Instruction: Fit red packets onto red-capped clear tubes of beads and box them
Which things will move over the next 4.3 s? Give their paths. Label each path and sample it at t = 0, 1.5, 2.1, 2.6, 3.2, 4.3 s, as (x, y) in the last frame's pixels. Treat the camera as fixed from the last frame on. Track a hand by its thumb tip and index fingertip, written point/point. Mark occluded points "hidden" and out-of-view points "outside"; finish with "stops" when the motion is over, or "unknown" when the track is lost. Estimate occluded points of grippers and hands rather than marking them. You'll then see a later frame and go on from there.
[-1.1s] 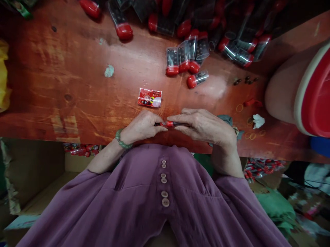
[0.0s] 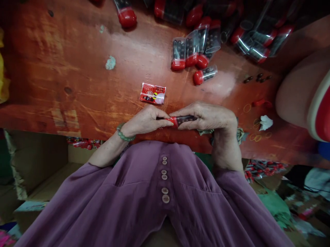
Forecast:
red-capped clear tube of beads: (181, 121) (170, 105) (169, 103) (166, 100) (158, 100) hidden
red printed packet with barcode: (162, 119) (152, 85) (150, 88) (147, 81) (141, 87) hidden
left hand: (174, 124)/(172, 126) (166, 101)/(167, 102) (164, 100)/(165, 97) (161, 90)/(163, 89) (152, 92)/(155, 88) (77, 155)/(74, 152)
right hand: (178, 129)/(172, 126) (168, 112)/(166, 96) (167, 110)/(169, 96) (161, 109)/(164, 99) (162, 108)/(162, 95) (160, 103)/(154, 98)

